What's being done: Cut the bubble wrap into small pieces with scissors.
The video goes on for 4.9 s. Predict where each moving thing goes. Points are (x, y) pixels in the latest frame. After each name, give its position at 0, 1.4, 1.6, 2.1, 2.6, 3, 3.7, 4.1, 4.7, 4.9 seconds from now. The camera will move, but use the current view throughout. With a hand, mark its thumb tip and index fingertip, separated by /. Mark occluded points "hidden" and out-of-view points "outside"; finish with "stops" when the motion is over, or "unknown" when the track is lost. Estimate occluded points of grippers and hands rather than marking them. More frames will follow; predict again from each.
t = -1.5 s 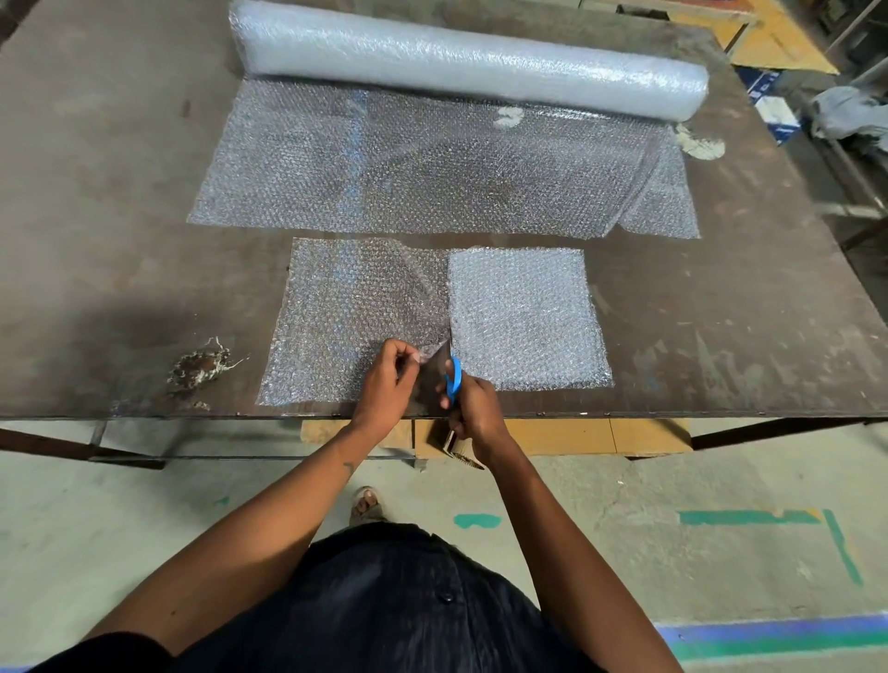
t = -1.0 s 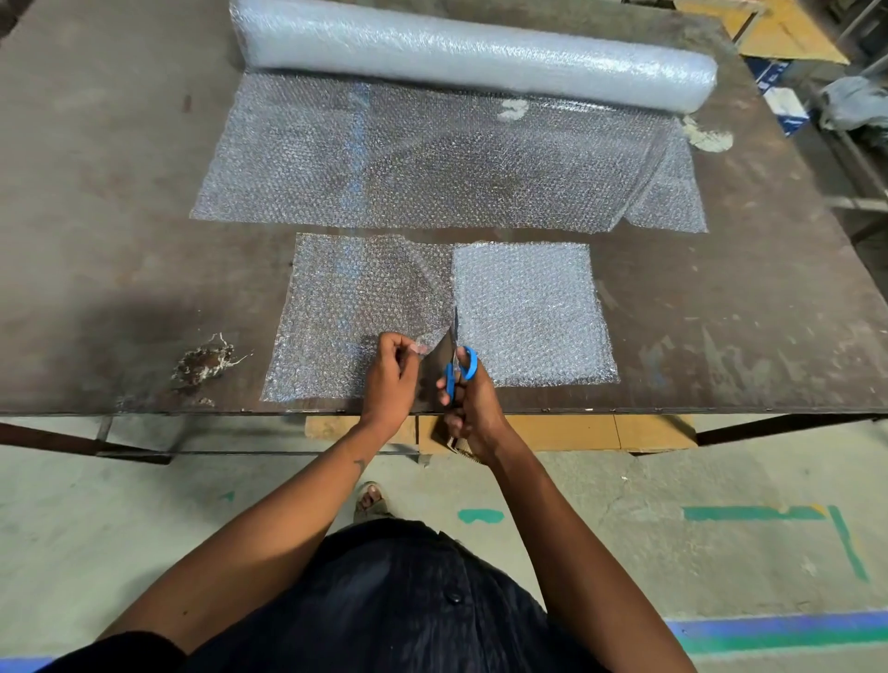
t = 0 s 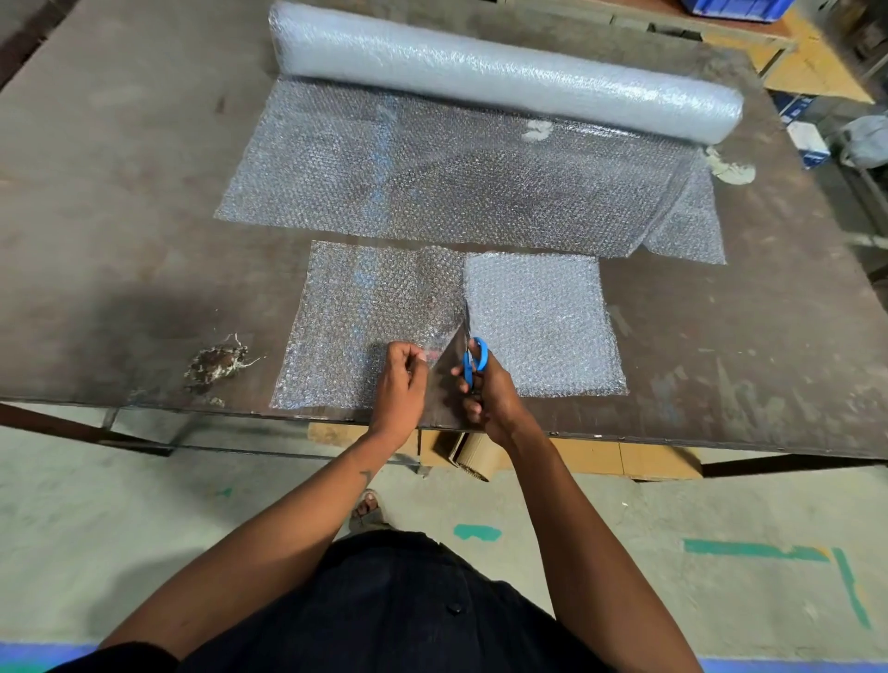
blue-handled scissors: (472, 347) (472, 332) (471, 330) (479, 323) (474, 314) (468, 309) (471, 305) (468, 302) (463, 297) (464, 290)
left hand: (420, 358)/(417, 361) (405, 357)/(404, 357) (403, 357)/(402, 357) (390, 352)/(397, 353) (392, 353)/(396, 355) (394, 354)/(396, 355) (382, 357)/(389, 357) (382, 357)/(388, 360) stops
right hand: (471, 342)/(453, 376) (468, 329)/(458, 358) (465, 334)/(457, 360) (485, 321)/(463, 360) (478, 313)/(459, 351) (464, 312)/(454, 344) (478, 303)/(461, 341) (473, 300)/(458, 336) (459, 300)/(453, 327) (464, 291)/(455, 324)

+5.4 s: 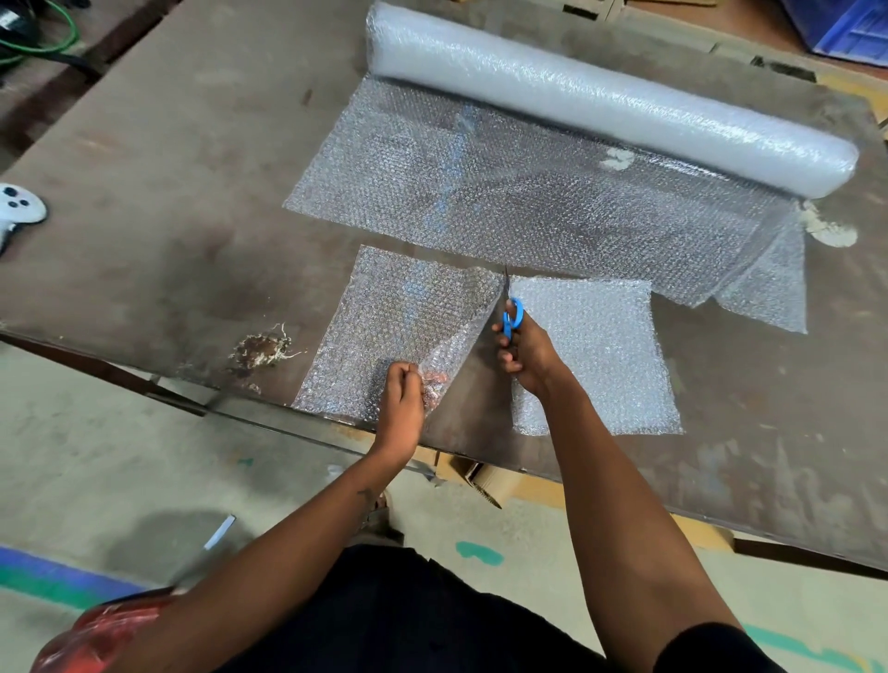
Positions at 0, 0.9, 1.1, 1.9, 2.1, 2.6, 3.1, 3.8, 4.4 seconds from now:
blue-handled scissors: (509, 304) (571, 319) (605, 320) (691, 345) (697, 344) (682, 343) (698, 351) (685, 336) (679, 339)
single clear bubble wrap piece: (404, 336) (435, 326) (482, 328) (601, 357) (601, 354) (594, 357) (599, 358) (602, 360) (598, 365)
left hand: (411, 376)/(419, 383) (500, 340)/(508, 341) (567, 339)/(567, 340) (667, 362)/(658, 350) (586, 347)/(551, 327) (528, 351)/(504, 363) (541, 363)/(516, 379) (562, 357)/(530, 376) (580, 356)/(541, 357)
right hand: (505, 305)/(495, 334) (561, 325)/(541, 341) (592, 328)/(571, 341) (679, 356)/(662, 365) (681, 345)/(669, 365) (660, 354)/(676, 372) (676, 378)/(681, 376) (685, 349)/(689, 366) (674, 352)/(682, 369)

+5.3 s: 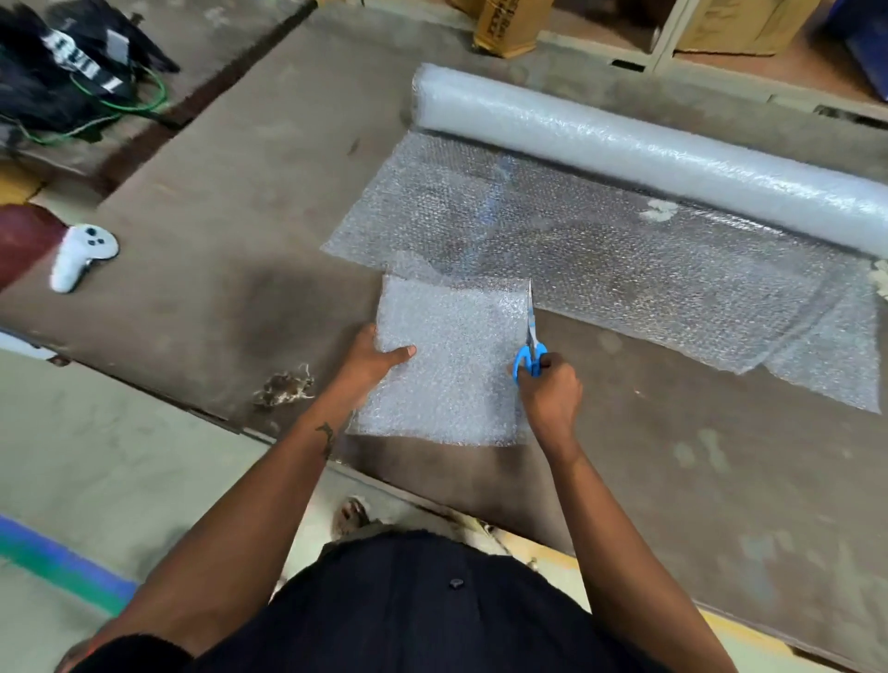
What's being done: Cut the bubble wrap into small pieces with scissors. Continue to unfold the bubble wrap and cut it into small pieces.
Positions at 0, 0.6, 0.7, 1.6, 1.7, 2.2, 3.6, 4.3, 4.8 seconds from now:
blue-handled scissors: (531, 343) (346, 286) (323, 271) (290, 257) (281, 260) (235, 277) (237, 285) stops
single clear bubble wrap piece: (445, 357) (285, 297) (267, 287) (249, 272) (246, 271) (246, 265) (246, 253) stops
stack of bubble wrap squares: (447, 361) (286, 301) (267, 291) (249, 276) (246, 275) (246, 269) (245, 257) stops
left hand: (409, 348)/(395, 333) (227, 275)/(209, 261) (206, 268)/(185, 247) (172, 252)/(149, 233) (175, 259)/(145, 229) (192, 262)/(168, 256) (414, 321)/(413, 300) (568, 343)/(570, 307) (575, 350)/(571, 317)
right hand: (516, 361)/(525, 370) (313, 301)/(321, 307) (292, 291)/(298, 291) (270, 269)/(291, 270) (264, 272)/(286, 273) (233, 282)/(246, 280) (470, 336)/(481, 321) (631, 354)/(648, 336) (653, 381)/(667, 362)

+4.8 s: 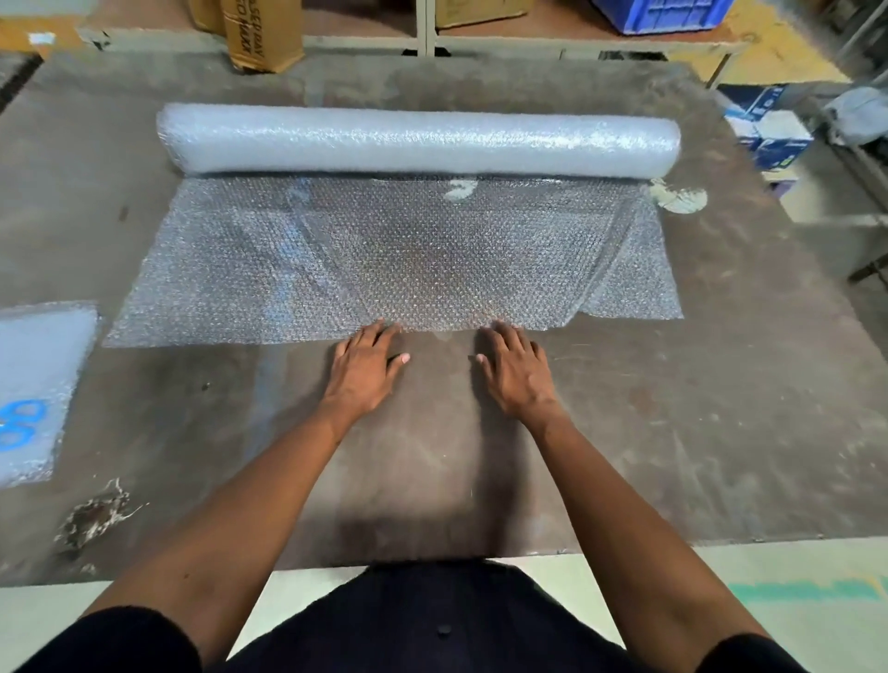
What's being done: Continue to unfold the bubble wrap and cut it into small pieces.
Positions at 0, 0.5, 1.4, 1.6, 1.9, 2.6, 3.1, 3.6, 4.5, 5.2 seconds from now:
bubble wrap roll: (420, 144) (420, 144) (425, 146) (422, 146) (428, 146) (449, 191) (479, 229) (483, 238) (478, 235) (468, 240)
left hand: (405, 354)/(395, 321) (437, 337)/(434, 319) (431, 332)/(428, 323) (429, 329)/(425, 330) (427, 326)/(422, 328) (457, 403)/(447, 383) (473, 481)/(478, 449) (479, 477)/(475, 437) (493, 442)/(481, 399) (544, 340)/(533, 311)
right hand: (485, 356)/(497, 332) (584, 337)/(589, 309) (595, 328)/(591, 316) (571, 325)/(566, 321) (583, 328)/(572, 322) (624, 402)/(618, 391) (656, 466)/(652, 458) (596, 472)/(601, 440) (550, 425)/(572, 380) (570, 337)/(576, 315)

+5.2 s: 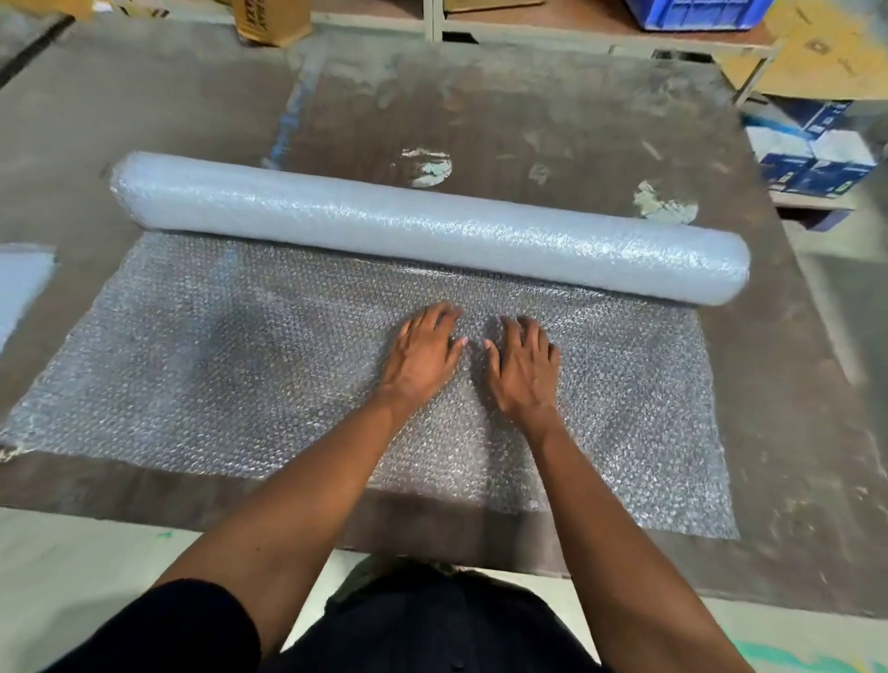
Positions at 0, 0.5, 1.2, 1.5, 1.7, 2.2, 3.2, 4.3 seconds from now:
bubble wrap roll: (433, 229) (419, 228) (425, 208) (419, 202) (419, 198) (446, 194) (450, 191) (429, 181)
left hand: (465, 337)/(460, 305) (515, 335)/(494, 279) (522, 335)/(497, 282) (521, 333)/(498, 281) (519, 329)/(498, 283) (449, 302)/(449, 284) (249, 231)/(240, 208) (189, 255)/(174, 230)
right hand: (493, 337)/(512, 316) (525, 286)/(530, 274) (535, 261)/(569, 247) (568, 251)/(594, 245) (542, 245)/(575, 239) (441, 242)/(466, 229) (274, 218)/(299, 210) (211, 218)/(230, 201)

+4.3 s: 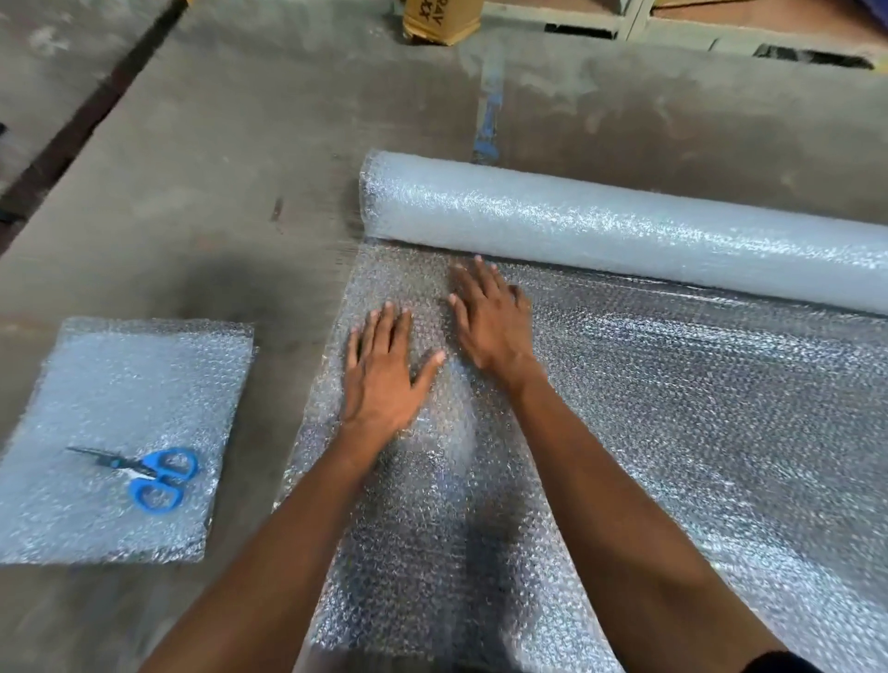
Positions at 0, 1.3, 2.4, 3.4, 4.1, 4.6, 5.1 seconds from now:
left hand: (436, 348)/(400, 307) (746, 520)/(684, 456) (858, 633)/(817, 557) (308, 531)/(282, 475) (178, 499)/(149, 482) (179, 480)/(158, 449) (188, 481)/(150, 458)
right hand: (454, 296)/(463, 268) (848, 541)/(840, 481) (882, 606)/(872, 533) (316, 514)/(336, 451) (207, 472)/(215, 469) (196, 449)/(234, 406) (209, 365)/(227, 327)

